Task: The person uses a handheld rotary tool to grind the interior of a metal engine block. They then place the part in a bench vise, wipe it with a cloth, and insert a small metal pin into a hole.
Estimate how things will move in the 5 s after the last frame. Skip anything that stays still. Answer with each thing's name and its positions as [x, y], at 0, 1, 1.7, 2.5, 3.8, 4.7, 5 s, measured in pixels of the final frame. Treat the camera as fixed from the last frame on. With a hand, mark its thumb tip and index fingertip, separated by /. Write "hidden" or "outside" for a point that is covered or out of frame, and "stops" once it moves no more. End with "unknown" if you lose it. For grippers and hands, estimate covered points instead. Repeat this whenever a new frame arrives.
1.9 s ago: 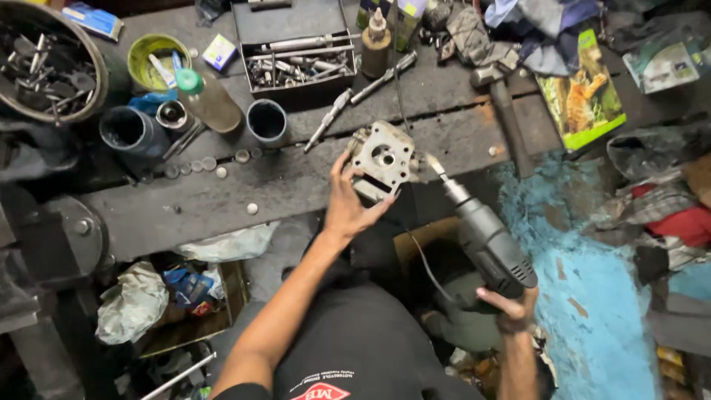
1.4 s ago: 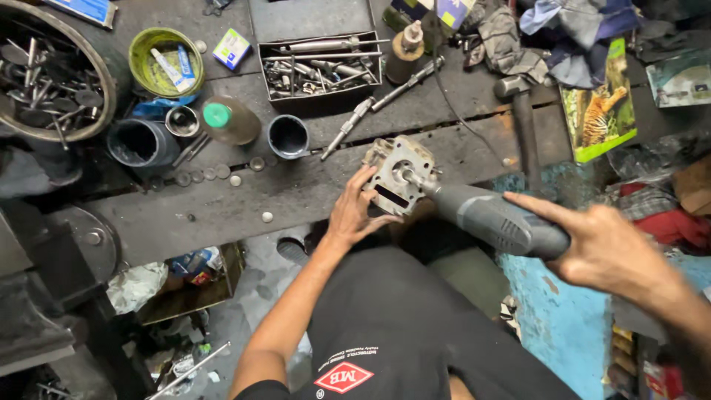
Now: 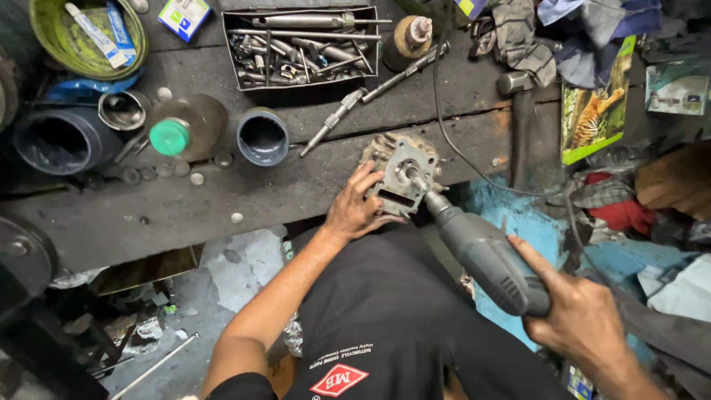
gray electric drill with grinding bit: [480, 251] [488, 114] [431, 251] [536, 224] [436, 204] [429, 211] [431, 210]
metal engine block (cylinder head): [402, 176] [394, 160] [388, 157] [380, 160] [365, 155] stops
left hand: [397, 220]/[374, 201] [390, 203]/[366, 142] [377, 197]/[357, 144] [418, 137]/[410, 122] [358, 112]/[345, 107] [369, 109]/[355, 103] [372, 108]/[355, 101]
right hand: [524, 307]/[513, 233] [555, 142]/[528, 108] [468, 291]/[447, 233] [520, 268]/[540, 246] [443, 237]/[442, 216] [445, 214]/[432, 185] [428, 223]/[434, 197]

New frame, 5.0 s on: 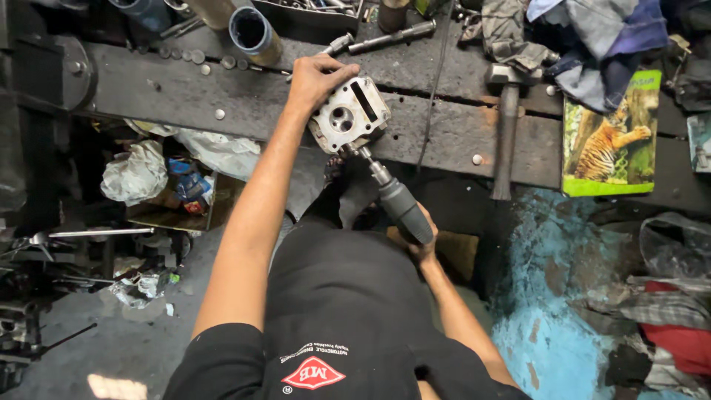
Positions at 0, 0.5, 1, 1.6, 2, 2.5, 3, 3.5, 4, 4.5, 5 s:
gray electric drill with grinding bit: [402, 207] [412, 221] [419, 222] [418, 215] [400, 206] [454, 184] [408, 202] [395, 216] [399, 220] [431, 197] [454, 196]
right hand: [395, 220]/[409, 192] [425, 250]/[436, 214] [436, 274]/[451, 225] [415, 250]/[426, 226] [385, 225]/[405, 198] [461, 217]/[461, 174] [390, 226]/[396, 211] [388, 220]/[412, 198] [396, 226]/[419, 203] [420, 228]/[420, 205] [478, 233]/[470, 190]

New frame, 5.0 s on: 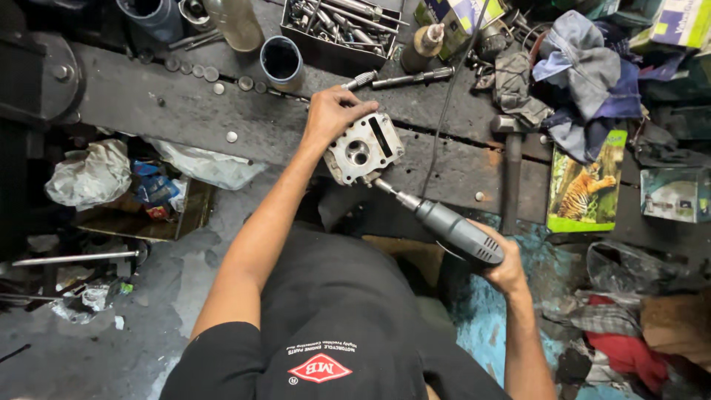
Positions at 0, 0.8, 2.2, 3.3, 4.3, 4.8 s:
gray electric drill with grinding bit: [454, 230] [464, 224] [459, 163] [427, 225] [463, 192] [381, 110]
metal engine block (cylinder head): [364, 149] [358, 154] [348, 131] [333, 127] [376, 147] [373, 158]
left hand: [373, 107]/[360, 106] [329, 105]/[327, 111] [341, 121]/[341, 108] [295, 114]/[299, 116] [345, 178]/[345, 132] [342, 179]/[342, 135]
right hand: [475, 266]/[469, 226] [457, 266]/[479, 237] [497, 208]/[487, 162] [427, 270]/[454, 225] [490, 244]/[489, 192] [426, 106]/[423, 91]

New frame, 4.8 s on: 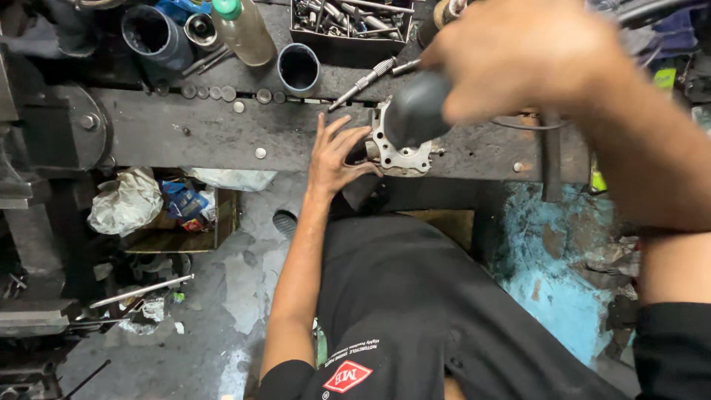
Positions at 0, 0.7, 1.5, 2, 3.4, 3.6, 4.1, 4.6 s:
gray electric drill with grinding bit: [420, 108] [508, 199] [495, 175] [471, 219] [406, 183] [420, 211] [528, 216] [491, 215]
metal engine block (cylinder head): [402, 144] [402, 134] stops
right hand: [471, 98]/[461, 79] [541, 254]/[534, 185] [535, 219]/[522, 156] [486, 268]/[504, 215] [447, 213]/[431, 156] [460, 242]/[429, 180] [529, 265]/[547, 227] [499, 261]/[516, 221]

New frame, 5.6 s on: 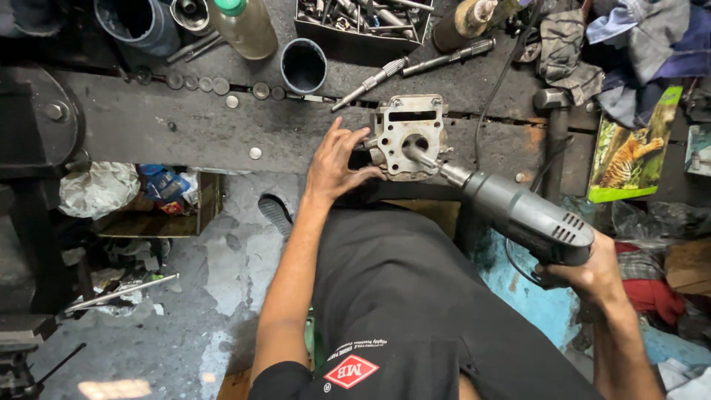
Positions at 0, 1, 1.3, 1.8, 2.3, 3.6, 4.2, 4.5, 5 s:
gray electric drill with grinding bit: [522, 217] [472, 234] [494, 226] [494, 225] [495, 223] [514, 187] [504, 203] [516, 195] [526, 191]
left hand: [381, 175]/[364, 128] [383, 173]/[370, 135] [383, 173]/[369, 134] [387, 172]/[361, 123] [376, 175]/[350, 113] [364, 177]/[365, 138] stops
right hand: [546, 267]/[553, 231] [495, 282]/[504, 224] [495, 277]/[511, 240] [504, 280]/[516, 236] [533, 275]/[529, 204] [573, 230]/[542, 153] [576, 241]/[529, 164] [580, 233]/[542, 158] [590, 242]/[549, 155]

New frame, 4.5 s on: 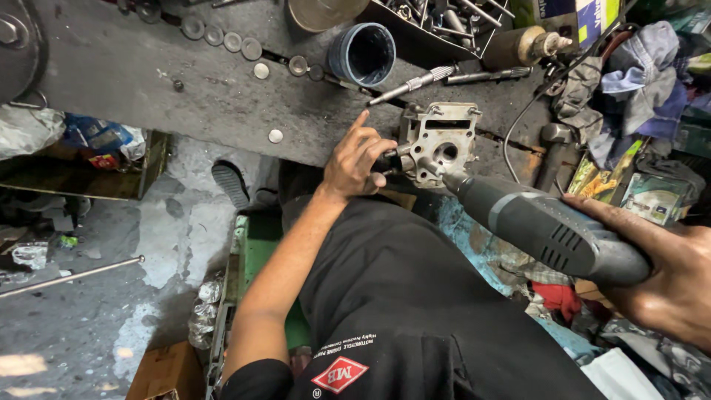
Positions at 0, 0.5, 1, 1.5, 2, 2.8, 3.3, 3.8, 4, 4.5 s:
gray electric drill with grinding bit: [539, 224] [546, 221] [531, 232] [537, 234] [569, 248] [566, 253] [523, 234] [484, 225] [465, 220] [456, 215]
left hand: [389, 183]/[392, 140] [390, 183]/[392, 140] [394, 182]/[393, 140] [392, 177]/[394, 145] [591, 297]/[609, 203] [587, 289]/[594, 207] [554, 297]/[570, 237] [501, 293]/[522, 256] [478, 282]/[501, 250] [459, 276]/[483, 246]
right hand: [592, 268]/[572, 197] [595, 275]/[576, 195] [578, 282]/[565, 206] [589, 280]/[570, 207] [582, 299]/[612, 218] [625, 296]/[610, 216] [535, 276]/[558, 220] [492, 259]/[502, 238] [481, 241]/[472, 225] [438, 247]/[462, 226]

